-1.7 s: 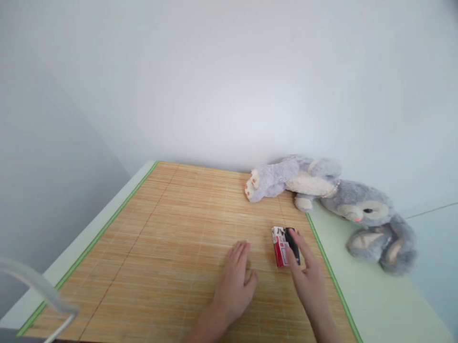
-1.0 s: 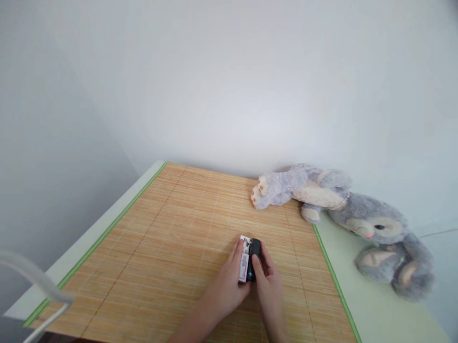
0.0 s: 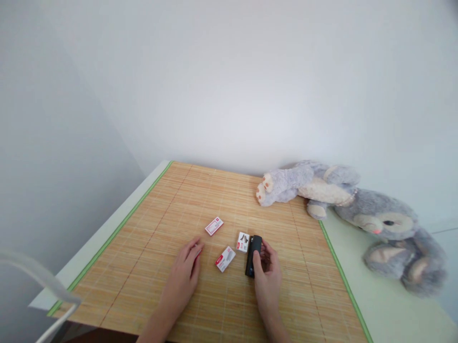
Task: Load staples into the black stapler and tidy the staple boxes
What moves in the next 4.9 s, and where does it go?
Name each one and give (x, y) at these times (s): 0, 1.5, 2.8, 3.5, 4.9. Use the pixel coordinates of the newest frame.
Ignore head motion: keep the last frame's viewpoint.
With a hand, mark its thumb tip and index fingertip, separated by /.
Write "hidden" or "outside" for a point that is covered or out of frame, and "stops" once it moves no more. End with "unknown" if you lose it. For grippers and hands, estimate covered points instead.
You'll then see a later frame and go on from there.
black stapler: (253, 255) (246, 250) (261, 247) stops
grey and red staple box: (225, 258) (233, 296) (233, 296) (256, 272) (235, 267)
left hand: (197, 259)/(205, 245) (240, 291)/(238, 254) (224, 306)/(230, 282) (229, 286)/(231, 258) (240, 281)/(236, 246)
right hand: (257, 254)/(263, 243) (238, 248)/(246, 243) (274, 288)/(268, 295) (263, 269)/(267, 282) (233, 240)/(235, 245)

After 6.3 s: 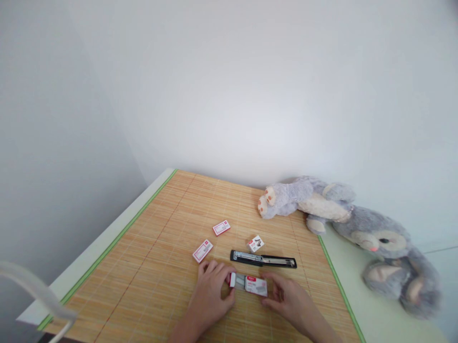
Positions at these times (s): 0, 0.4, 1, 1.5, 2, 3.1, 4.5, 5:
black stapler: (263, 260) (263, 260) (263, 260) (251, 255) (247, 257) (268, 259) (282, 262) (282, 262)
grey and red staple box: (252, 284) (241, 282) (242, 282) (243, 280) (233, 284) (210, 265) stops
red and white staple box: (221, 228) (221, 228) (221, 228) (221, 228) (221, 228) (221, 228) (220, 228) (209, 243)
left hand: (230, 291)/(237, 279) (230, 293)/(240, 274) (246, 294)/(243, 262) (250, 289)/(243, 262) (232, 290)/(233, 275) (208, 267)/(212, 245) stops
right hand: (267, 299)/(261, 279) (253, 295)/(246, 280) (291, 270)/(287, 251) (261, 256)/(262, 248) (246, 264)/(246, 256) (268, 258)/(266, 253) (228, 239)/(224, 225) (219, 247)/(212, 235)

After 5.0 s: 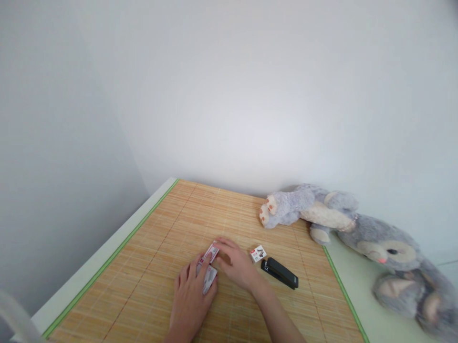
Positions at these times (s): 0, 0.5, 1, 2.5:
black stapler: (280, 272) (280, 272) (280, 272) (201, 252)
grey and red staple box: (210, 279) (210, 278) hidden (190, 256)
small white box with black picture: (258, 253) (244, 254) (220, 258) (197, 232)
red and white staple box: (211, 253) (189, 229) stops
left hand: (209, 277)/(212, 254) (211, 275)/(212, 253) (211, 274)/(214, 254) (184, 260)/(189, 241)
right hand: (221, 259)/(214, 246) (246, 257)/(242, 248) (228, 261)/(226, 244) (202, 278)/(201, 256)

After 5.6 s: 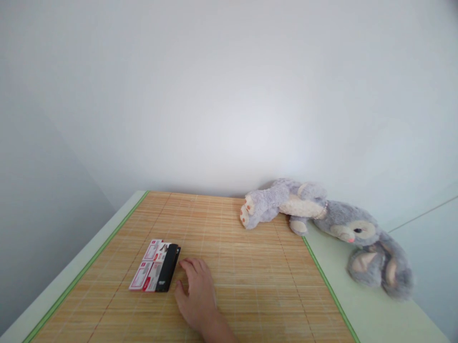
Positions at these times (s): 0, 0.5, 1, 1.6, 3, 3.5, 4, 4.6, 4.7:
black stapler: (168, 268) (168, 268) (168, 268) (168, 268) (168, 268) (171, 263) (207, 265) (214, 256) (215, 256)
right hand: (181, 285)/(179, 264) (186, 285)/(180, 266) (258, 314)/(254, 287) (263, 331)/(260, 296) (261, 332)/(259, 297) (259, 326)/(258, 294) (205, 273)/(203, 254) (213, 261)/(211, 250) (225, 253)/(223, 242)

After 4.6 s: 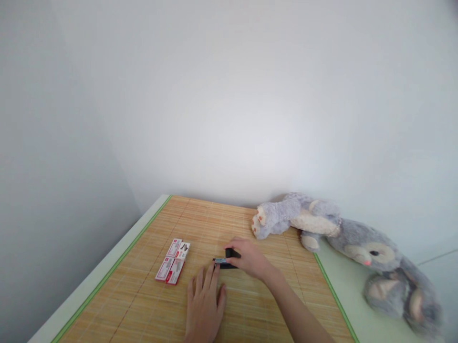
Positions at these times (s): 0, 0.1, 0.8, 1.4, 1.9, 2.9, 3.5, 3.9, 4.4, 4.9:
black stapler: (228, 259) (229, 260) (241, 263) (241, 263) (241, 263) (241, 263) (241, 263) (241, 263) (242, 269) (243, 278)
grey and red staple box: (175, 272) (175, 272) (177, 271) (239, 301) (242, 298) (233, 297) (243, 300) (240, 300) stops
left hand: (220, 288)/(221, 266) (219, 287)/(220, 265) (177, 286)/(177, 268) (231, 314)/(237, 287) (222, 307)/(225, 292) (224, 309)/(226, 294) (225, 310)/(227, 292) (233, 307)/(233, 288) (226, 279)/(227, 268) (228, 289)/(228, 276)
right hand: (228, 263)/(226, 253) (239, 256)/(237, 247) (278, 282)/(276, 274) (245, 295)/(246, 308) (254, 288)/(255, 298) (239, 296)/(237, 298) (257, 310)/(252, 295) (244, 312)/(240, 292) (238, 281)/(233, 278) (235, 280)/(232, 280)

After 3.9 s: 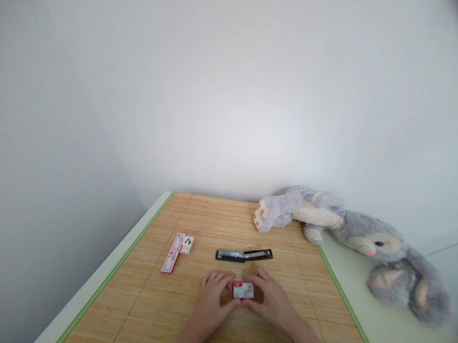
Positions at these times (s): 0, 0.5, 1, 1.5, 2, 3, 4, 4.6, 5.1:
black stapler: (244, 255) (245, 261) (246, 270) (246, 271) (247, 270) (230, 271) (252, 281) (244, 280) (244, 280)
grey and red staple box: (243, 291) (241, 290) (241, 290) (241, 290) (241, 290) (241, 290) (218, 286) (233, 286) (232, 286)
left hand: (236, 297)/(236, 280) (229, 271)/(229, 260) (231, 280)/(231, 268) (230, 280)/(230, 268) (230, 280)/(230, 267) (231, 279)/(230, 267) (218, 310)/(226, 270) (232, 302)/(241, 268) (183, 260)/(178, 250)
right hand: (247, 302)/(243, 283) (240, 273)/(236, 270) (238, 272)/(235, 272) (243, 273)/(242, 275) (241, 273)/(236, 269) (235, 279)/(235, 268) (252, 278)/(250, 275) (244, 278)/(244, 274) (251, 278)/(249, 270)

